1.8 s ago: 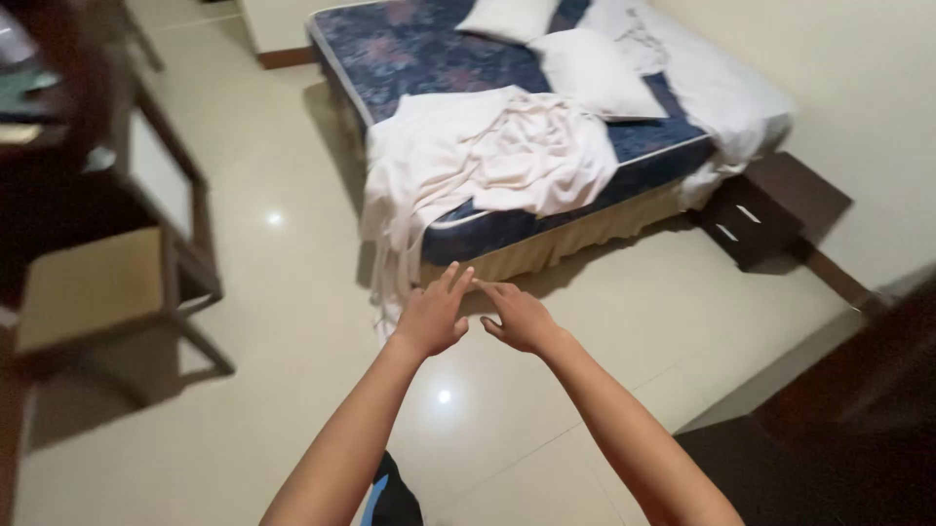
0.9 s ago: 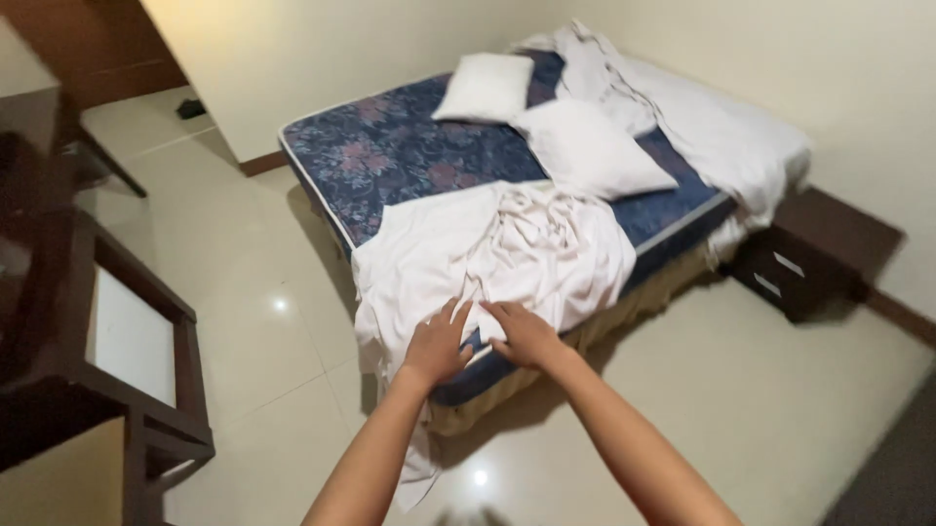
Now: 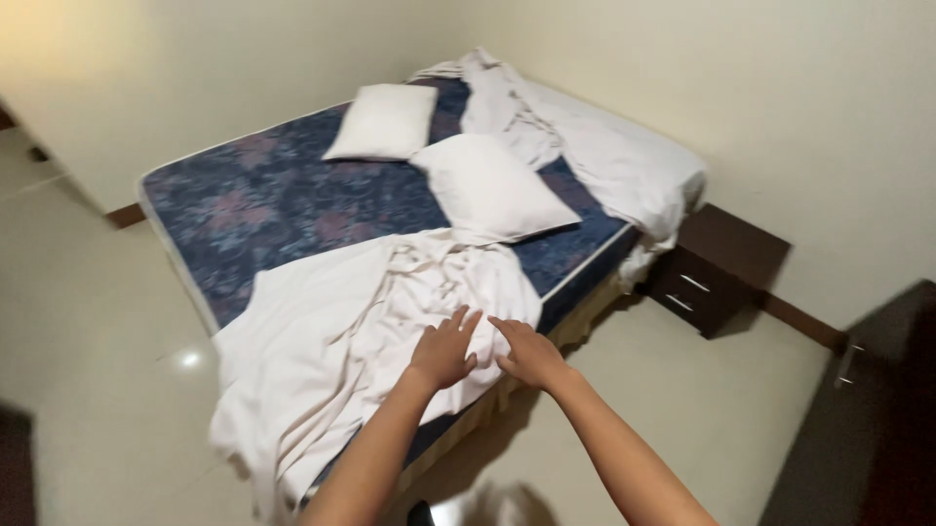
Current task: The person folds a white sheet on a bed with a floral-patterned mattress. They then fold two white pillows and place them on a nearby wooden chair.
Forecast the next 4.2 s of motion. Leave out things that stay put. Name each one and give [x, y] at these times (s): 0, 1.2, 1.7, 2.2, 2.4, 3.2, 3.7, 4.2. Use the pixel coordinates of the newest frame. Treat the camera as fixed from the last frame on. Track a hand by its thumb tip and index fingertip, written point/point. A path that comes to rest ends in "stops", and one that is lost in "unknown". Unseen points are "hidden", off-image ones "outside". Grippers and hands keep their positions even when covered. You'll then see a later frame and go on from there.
white bed sheet: [373, 333] [373, 333] [373, 333] [373, 333] [387, 326] [398, 329] [379, 342] [341, 338]
left hand: [473, 360]/[477, 311] [413, 270]/[406, 240] [456, 322]/[432, 305] [461, 320]/[431, 315] [471, 295]/[436, 282] [446, 318]/[446, 316] [339, 397]/[329, 392] [348, 363]/[322, 358]
right hand: [498, 359]/[491, 317] [454, 274]/[450, 245] [494, 309]/[482, 294] [523, 332]/[507, 317] [531, 333]/[512, 317] [519, 313]/[514, 283] [456, 325]/[440, 318] [353, 303]/[336, 292]

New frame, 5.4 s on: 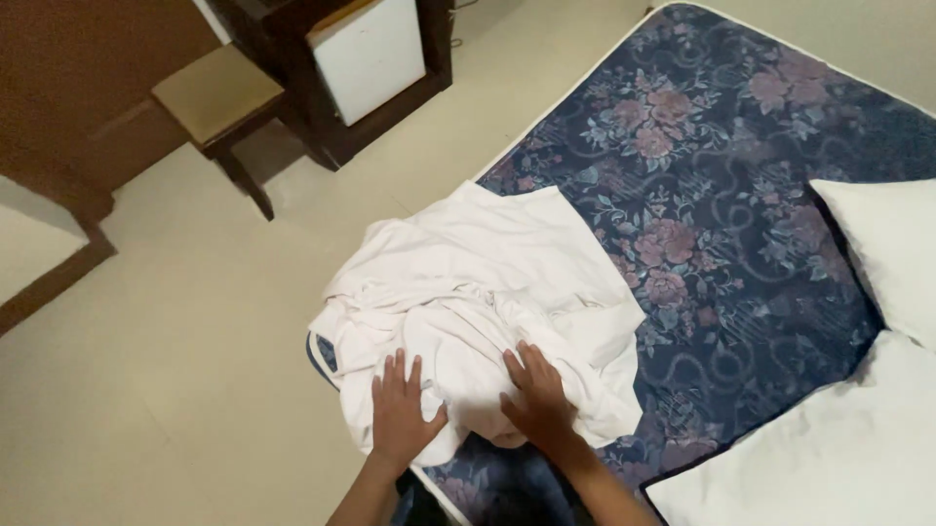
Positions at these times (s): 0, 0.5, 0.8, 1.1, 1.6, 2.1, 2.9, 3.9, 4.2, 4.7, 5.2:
white bed sheet: [480, 314] [483, 325] [487, 327] [480, 326] [486, 330] [479, 330] [460, 330] [435, 328] [436, 328] [460, 326] [470, 327]
left hand: [445, 409]/[415, 356] [513, 409]/[481, 346] [507, 417]/[484, 350] [515, 418]/[494, 349] [513, 419]/[496, 350] [507, 411]/[491, 359] [392, 386]/[390, 329] [374, 420]/[389, 337] [380, 413]/[397, 350] [480, 321]/[510, 288] [471, 335]/[487, 301]
right hand: [504, 397]/[509, 351] [540, 411]/[538, 368] [584, 396]/[569, 359] [564, 442]/[561, 402] [587, 373]/[607, 338] [587, 387]/[590, 371] [458, 367]/[454, 339] [421, 414]/[426, 332] [444, 388]/[443, 350] [536, 393]/[544, 348] [512, 354]/[508, 320]

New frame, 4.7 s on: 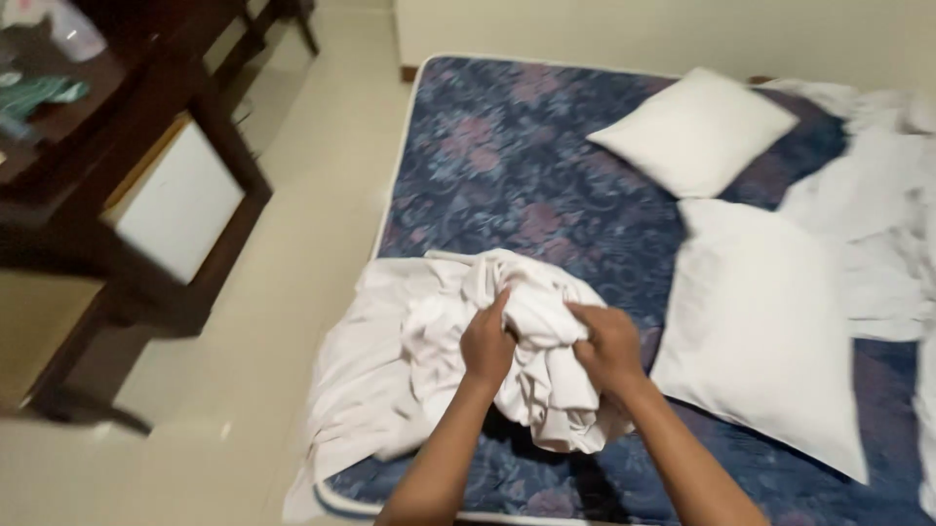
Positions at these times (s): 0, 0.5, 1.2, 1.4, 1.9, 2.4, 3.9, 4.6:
white bed sheet: [475, 351] [482, 347] [483, 355] [491, 352] [497, 342] [501, 344] [495, 416] [484, 410]
left hand: [499, 330]/[508, 290] [495, 347]/[488, 316] [556, 393]/[545, 334] [565, 384]/[561, 344] [556, 383]/[536, 356] [565, 379]/[544, 355] [549, 500]/[508, 439] [531, 499]/[499, 440]
right hand: [582, 341]/[568, 307] [551, 327]/[534, 305] [557, 369]/[567, 339] [563, 400]/[558, 373] [572, 357]/[576, 307] [581, 350]/[580, 325] [607, 498]/[626, 445] [616, 448]/[594, 426]

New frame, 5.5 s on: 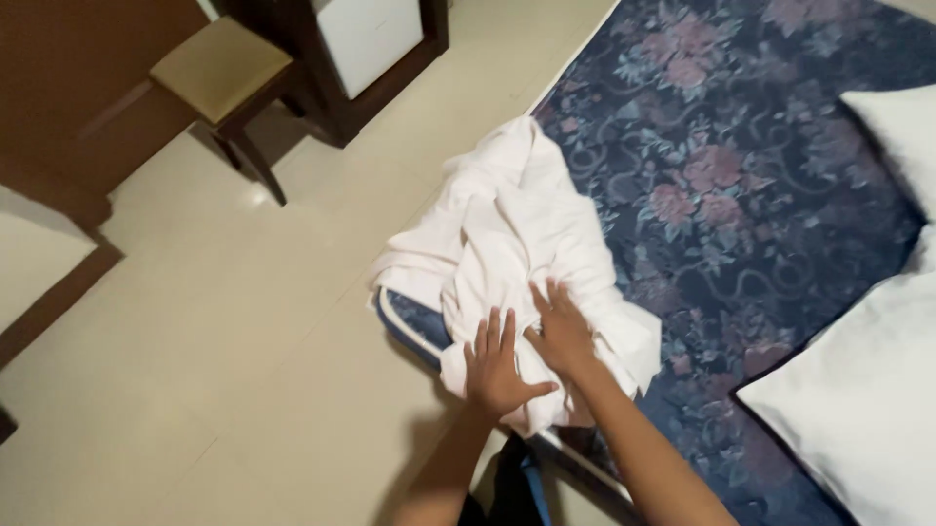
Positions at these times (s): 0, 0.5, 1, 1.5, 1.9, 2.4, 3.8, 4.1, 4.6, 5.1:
white bed sheet: [515, 278] [523, 261] [515, 271] [522, 292] [529, 292] [530, 270] stops
left hand: [554, 384]/[509, 308] [551, 344]/[509, 284] [547, 346]/[509, 288] [542, 351]/[521, 288] [539, 359]/[547, 287] [549, 354]/[538, 277] [526, 357]/[548, 292] [502, 374]/[543, 297] [512, 332]/[532, 291] [508, 328]/[525, 315]
right hand: [525, 332]/[533, 282] [525, 277]/[517, 233] [546, 250]/[537, 247] [550, 338]/[559, 309] [550, 383]/[563, 313] [551, 354]/[563, 284] [534, 375]/[565, 303] [535, 375]/[561, 303] [524, 362]/[550, 303] [530, 350]/[541, 311]

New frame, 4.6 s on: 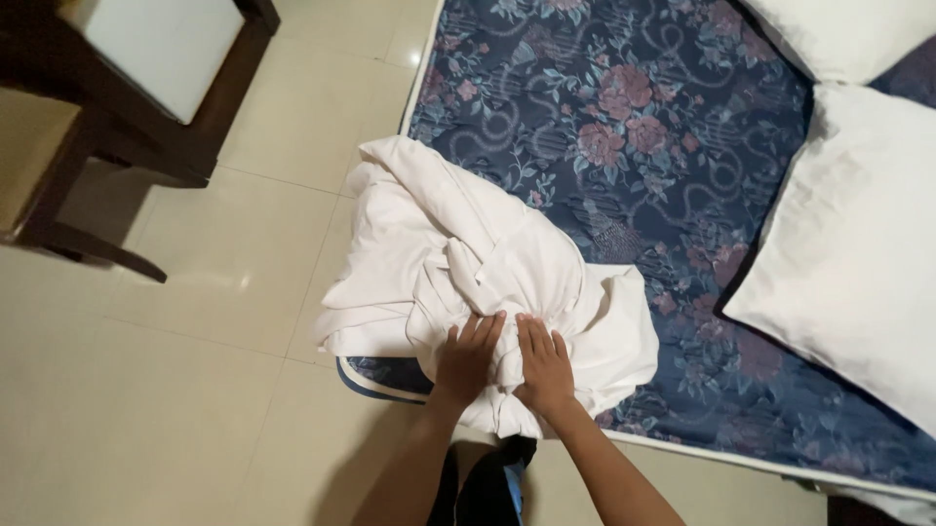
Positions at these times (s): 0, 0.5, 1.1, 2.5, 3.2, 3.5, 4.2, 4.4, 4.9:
white bed sheet: [480, 285] [487, 290] [578, 328] outside [875, 341] [847, 322] [862, 320] [883, 323] [871, 334]
left hand: [495, 360]/[501, 313] [492, 363]/[504, 343] [618, 375]/[655, 346] outside [928, 338]/outside [910, 366]/outside [882, 394]/outside [896, 361]/outside [935, 379]/outside
right hand: [518, 383]/[523, 316] [522, 375]/[519, 332] [661, 384]/[663, 332] outside outside [895, 393]/outside [876, 398]/outside [880, 387]/outside [873, 401]/outside

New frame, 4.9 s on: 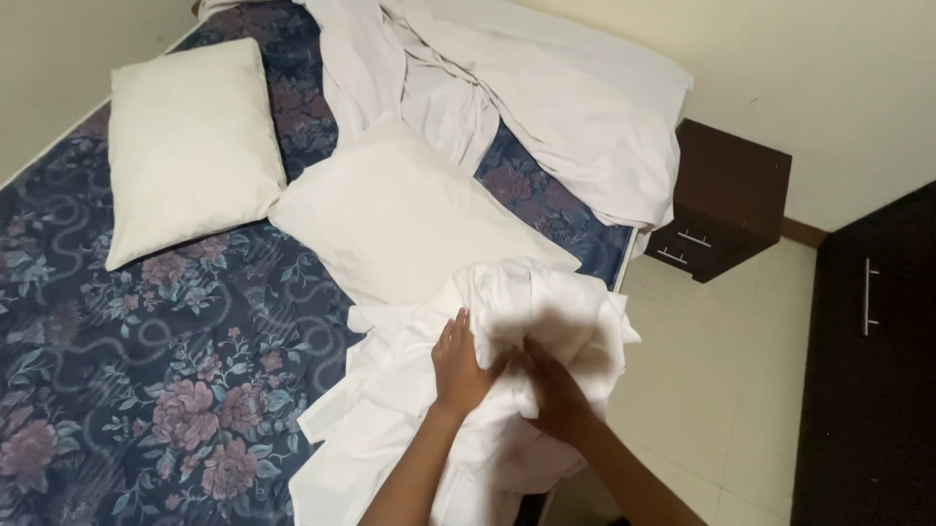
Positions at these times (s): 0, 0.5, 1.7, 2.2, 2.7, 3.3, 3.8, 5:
white bed sheet: [468, 383] [466, 383] [455, 415] [457, 428] [456, 419] [458, 403] [479, 427] [532, 417]
left hand: [513, 359]/[465, 314] [523, 393]/[473, 324] [519, 395]/[459, 344] [510, 402]/[463, 353] [527, 411]/[465, 350] [507, 406]/[488, 356] [543, 425]/[510, 365] [549, 348]/[550, 329]
right hand: [525, 393]/[517, 345] [519, 395]/[494, 335] [539, 391]/[497, 340] [540, 380]/[480, 354] [516, 355]/[482, 351] [521, 363]/[497, 354] [556, 375]/[520, 361] [589, 313]/[572, 308]

